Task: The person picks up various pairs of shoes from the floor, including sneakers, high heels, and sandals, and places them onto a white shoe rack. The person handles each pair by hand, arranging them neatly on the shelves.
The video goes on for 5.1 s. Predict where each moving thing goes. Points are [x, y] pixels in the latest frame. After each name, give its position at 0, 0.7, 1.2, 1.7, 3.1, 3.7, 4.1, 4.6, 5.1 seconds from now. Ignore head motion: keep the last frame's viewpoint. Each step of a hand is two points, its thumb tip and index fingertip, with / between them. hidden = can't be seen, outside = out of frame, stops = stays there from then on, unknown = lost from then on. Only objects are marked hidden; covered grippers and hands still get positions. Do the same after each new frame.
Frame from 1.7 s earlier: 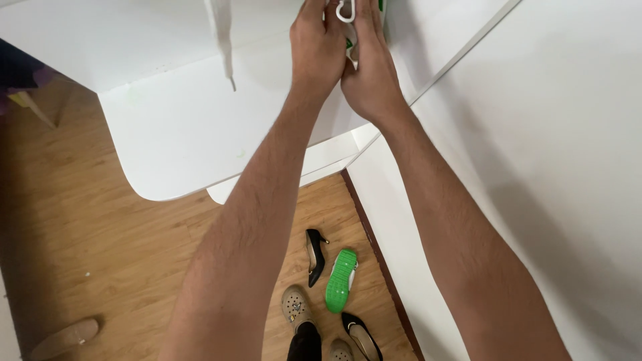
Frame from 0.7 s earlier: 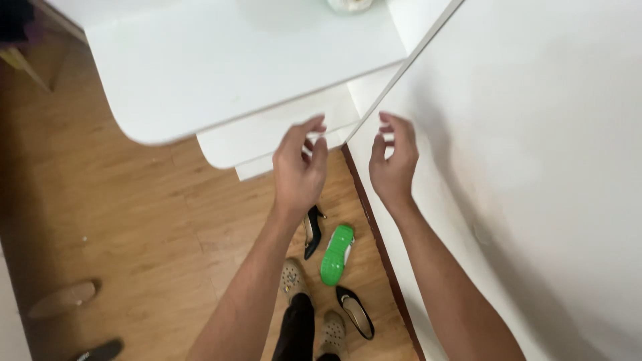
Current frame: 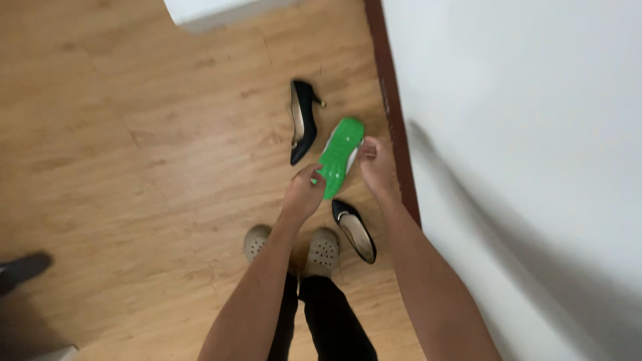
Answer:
white and green sneaker: [340, 156] [348, 172] [369, 187] hidden hidden hidden hidden hidden hidden
black high heel with gold buckle: [354, 232] [354, 232] [354, 232] [354, 232] [354, 232] [354, 232] [354, 232] [354, 232] [363, 214]
left hand: [322, 177]/[320, 164] [343, 186]/[341, 179] [353, 179]/[347, 152] unknown
right hand: [362, 153]/[363, 141] [359, 186]/[357, 178] [396, 216]/[395, 182] unknown

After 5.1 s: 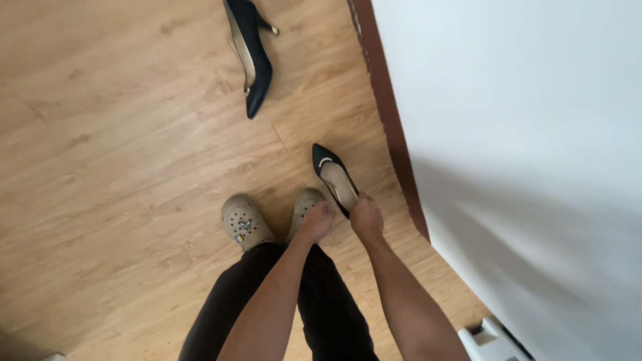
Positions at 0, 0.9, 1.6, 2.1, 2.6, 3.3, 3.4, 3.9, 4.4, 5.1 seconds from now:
black high heel with gold buckle: [336, 180] hidden hidden hidden hidden outside outside outside outside outside
black high heel with gold buckle: [251, 55] [251, 55] [251, 55] [251, 55] [251, 55] [251, 55] [251, 55] [251, 55] [251, 55] [287, 89]
left hand: [334, 210]/[329, 205] outside unknown
right hand: [359, 206]/[361, 199] outside unknown

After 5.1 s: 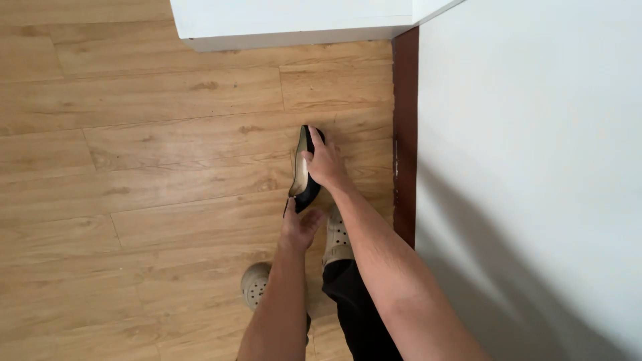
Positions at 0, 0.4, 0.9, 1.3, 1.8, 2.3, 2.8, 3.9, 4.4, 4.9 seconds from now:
black high heel with gold buckle: [306, 168] [302, 170] [358, 99] outside outside outside outside stops
left hand: [291, 200]/[306, 204] [276, 194]/[265, 191] [260, 108]/[231, 48] outside outside outside outside outside outside outside
right hand: [303, 153]/[312, 125] [331, 155]/[344, 127] [425, 162]/[427, 124] outside outside outside outside outside outside outside

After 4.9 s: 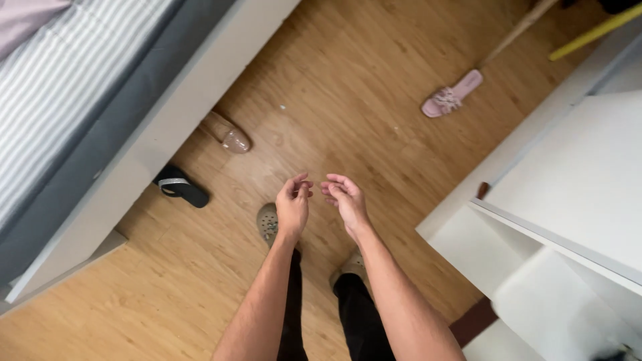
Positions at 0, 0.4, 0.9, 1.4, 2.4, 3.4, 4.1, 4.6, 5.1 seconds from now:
glossy tan loafer: [225, 132] [225, 132] [208, 150] [294, 189] [492, 317] [618, 303] [635, 308] [635, 308] hidden
left hand: [305, 184]/[306, 174] [230, 154]/[224, 146] [223, 160]/[216, 154] [284, 191]/[286, 195] [452, 337]/[455, 320] [600, 285]/[602, 277] [588, 316]/[565, 280] outside outside
right hand: [332, 185]/[328, 177] [259, 158]/[260, 148] [248, 179]/[249, 170] [292, 214]/[297, 202] [477, 336]/[468, 329] [586, 311]/[628, 310] [586, 334]/[616, 328] outside outside

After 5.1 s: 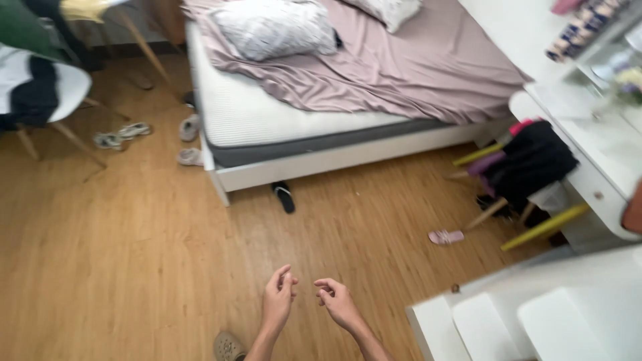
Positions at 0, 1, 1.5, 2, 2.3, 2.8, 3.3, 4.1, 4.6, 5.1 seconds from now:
glossy tan loafer: [138, 78] [138, 78] [138, 78] [138, 78] [138, 78] [138, 78] [138, 78] [146, 94] [151, 103] [120, 78]
left hand: [289, 275]/[290, 267] [122, 203]/[126, 197] [92, 144]/[97, 140] [95, 97]/[101, 95] [116, 90]/[121, 89] [148, 97]/[150, 98] [160, 116]/[161, 116] [169, 119]/[162, 120] [168, 129]/[170, 130] [146, 125]/[139, 126]
right hand: [321, 292]/[317, 284] [165, 186]/[162, 186] [136, 118]/[134, 119] [130, 90]/[129, 91] [148, 96]/[146, 96] [166, 105]/[162, 105] [171, 116]/[168, 115] [174, 123]/[179, 122] [181, 131]/[182, 131] [170, 113]/[172, 113]

